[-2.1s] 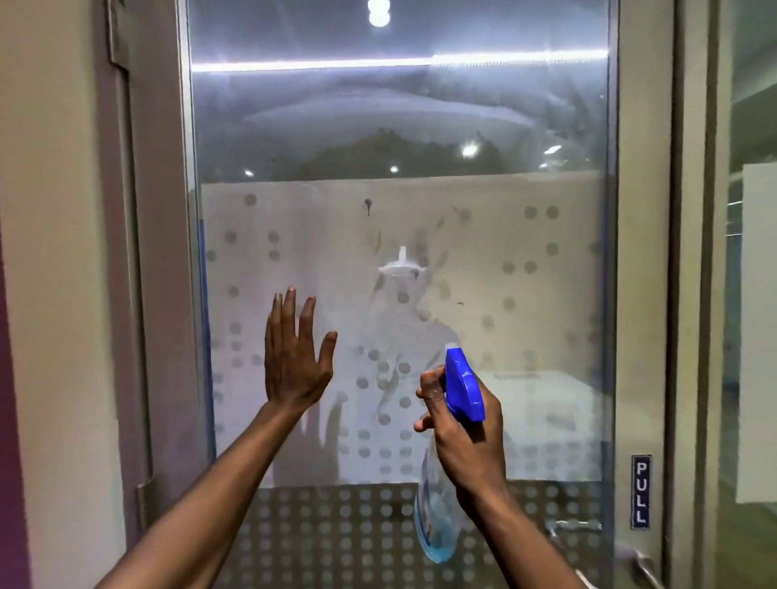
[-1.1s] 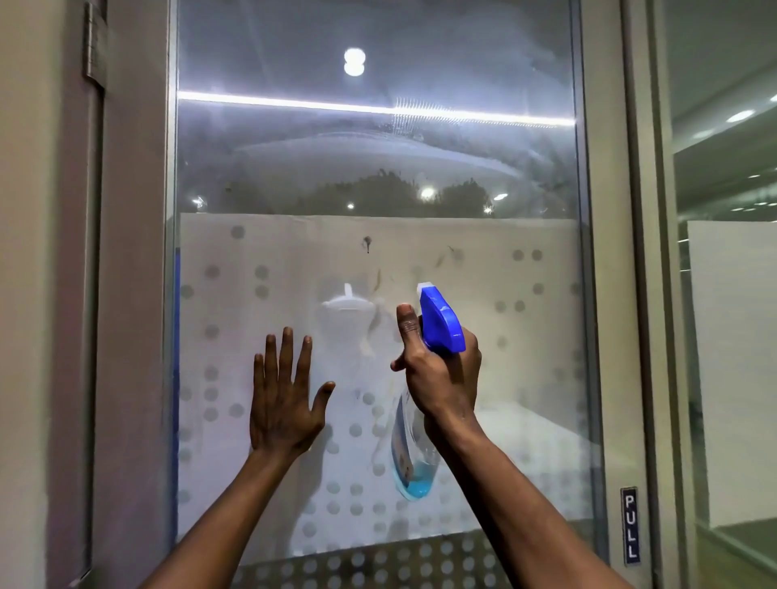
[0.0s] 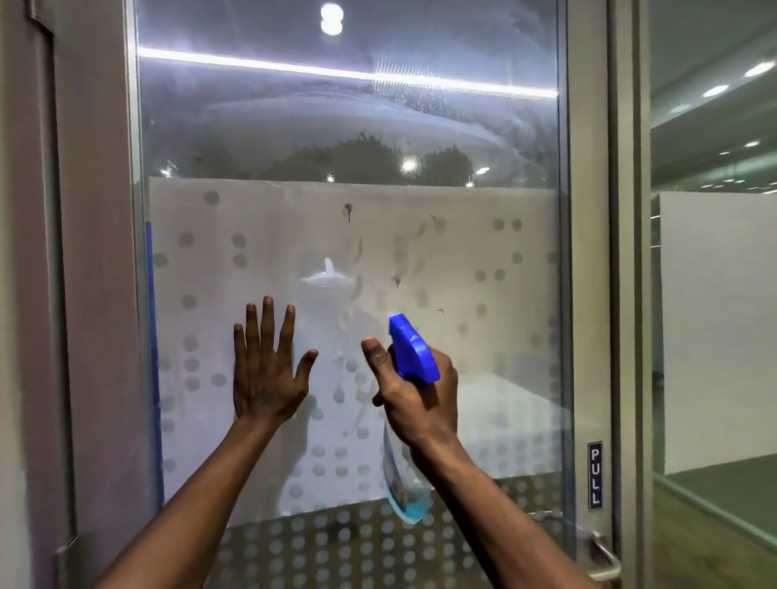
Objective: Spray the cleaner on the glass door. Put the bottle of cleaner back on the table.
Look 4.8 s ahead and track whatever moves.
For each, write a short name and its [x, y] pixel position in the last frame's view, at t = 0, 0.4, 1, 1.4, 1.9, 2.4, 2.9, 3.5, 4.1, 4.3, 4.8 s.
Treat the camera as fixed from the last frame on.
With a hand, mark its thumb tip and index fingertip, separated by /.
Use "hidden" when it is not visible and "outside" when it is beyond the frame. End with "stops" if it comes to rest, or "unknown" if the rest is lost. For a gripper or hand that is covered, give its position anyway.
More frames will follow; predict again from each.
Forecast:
clear spray bottle with blue trigger head: [407, 435] [459, 448] [465, 459] [439, 491] [457, 520] outside outside hidden hidden hidden hidden
left hand: [310, 351]/[284, 307] [310, 350]/[284, 307] [313, 355]/[289, 311] [333, 377]/[308, 332] [432, 481]/[439, 445] [479, 548]/[507, 586] outside unknown
right hand: [367, 336]/[394, 374] [451, 341]/[461, 377] [448, 354]/[456, 378] [427, 381]/[425, 380] [451, 399]/[442, 405] [510, 480]/[512, 468] outside unknown

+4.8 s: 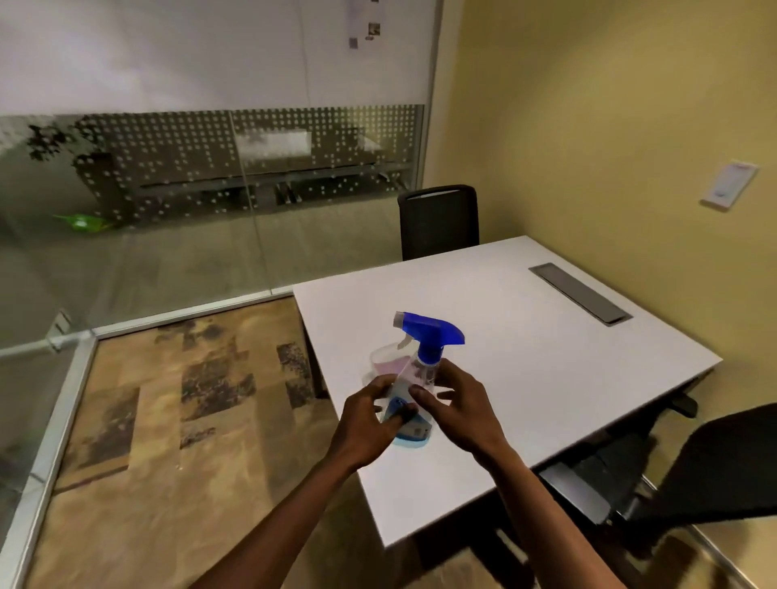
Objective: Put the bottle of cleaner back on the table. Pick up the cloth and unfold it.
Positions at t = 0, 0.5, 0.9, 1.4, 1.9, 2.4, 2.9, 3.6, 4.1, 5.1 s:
clear spray bottle with blue trigger head: [416, 386] [467, 346] [490, 335] [493, 349] [489, 356] stops
purple cloth: [391, 368] [391, 368] [391, 368] [391, 368] [391, 368] [391, 368] [391, 368] [391, 368] [402, 367] [418, 382]
left hand: [413, 405]/[401, 377] [465, 361]/[449, 342] [487, 346]/[465, 329] [492, 371]/[466, 338] [493, 381]/[465, 347] [490, 379]/[460, 349] [436, 385]/[413, 375] [402, 394]/[384, 385] [393, 389]/[376, 379] [408, 378]/[400, 362]
right hand: [412, 388]/[417, 365] [464, 345]/[466, 327] [487, 336]/[484, 321] [491, 351]/[487, 336] [489, 360]/[485, 345] [493, 368]/[496, 348] [451, 387]/[449, 381] [392, 388]/[389, 380] [391, 361]/[390, 372] [432, 363]/[414, 351]

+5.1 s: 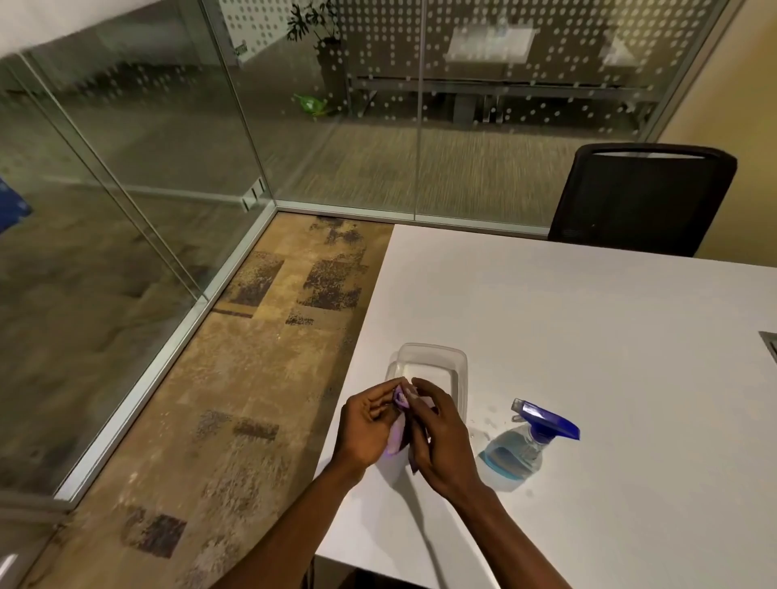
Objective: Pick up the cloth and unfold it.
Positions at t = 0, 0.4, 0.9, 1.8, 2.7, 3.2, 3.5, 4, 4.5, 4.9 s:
purple cloth: [398, 421] [400, 431] [392, 430] [373, 443] [316, 448] [218, 466] [144, 500] [34, 546] outside outside
left hand: [392, 408]/[397, 382] [393, 406]/[400, 384] [381, 387]/[392, 376] [355, 386]/[371, 381] [274, 415]/[291, 400] [166, 432]/[188, 416] [83, 465]/[108, 443] outside outside outside
right hand: [412, 415]/[403, 384] [416, 412]/[404, 396] [427, 411]/[412, 391] [399, 450]/[401, 433] [354, 424]/[360, 423] [270, 468]/[276, 450] [192, 497]/[193, 494] [122, 487]/[109, 485] [19, 482]/outside outside

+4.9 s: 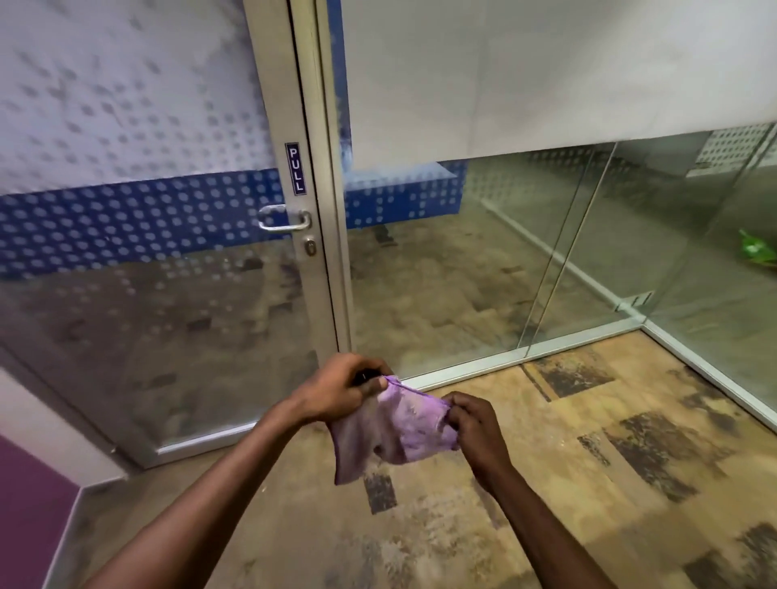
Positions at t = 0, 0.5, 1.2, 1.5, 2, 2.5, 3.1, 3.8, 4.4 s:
purple cloth: [392, 427] [322, 397] [250, 389] [216, 397] [150, 346] [121, 325] [104, 306] [51, 305] outside
left hand: [384, 381]/[388, 385] [321, 360]/[330, 359] [220, 361]/[232, 359] [184, 360]/[196, 360] [123, 311]/[128, 313] [67, 306]/[61, 309] [50, 281]/[37, 291] [33, 265]/[25, 269] outside
right hand: [447, 415]/[437, 421] [324, 381]/[338, 373] [291, 360]/[275, 343] [281, 362]/[256, 370] [191, 342]/[201, 340] [159, 303]/[142, 292] [151, 279]/[134, 279] [130, 302]/[116, 304] [41, 324]/[49, 324]

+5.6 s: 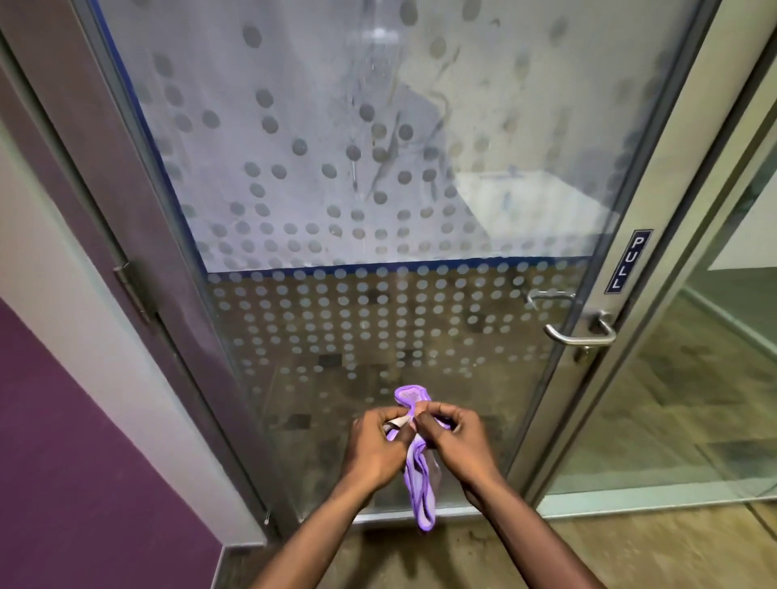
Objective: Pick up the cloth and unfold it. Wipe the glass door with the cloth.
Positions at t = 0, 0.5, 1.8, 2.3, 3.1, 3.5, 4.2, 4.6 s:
purple cloth: [415, 452] [411, 414] hidden hidden [289, 149] [442, 106] [295, 61] outside
left hand: [415, 421]/[420, 422] [384, 405]/[394, 374] unknown
right hand: [417, 418]/[407, 415] [426, 401]/[400, 384] unknown

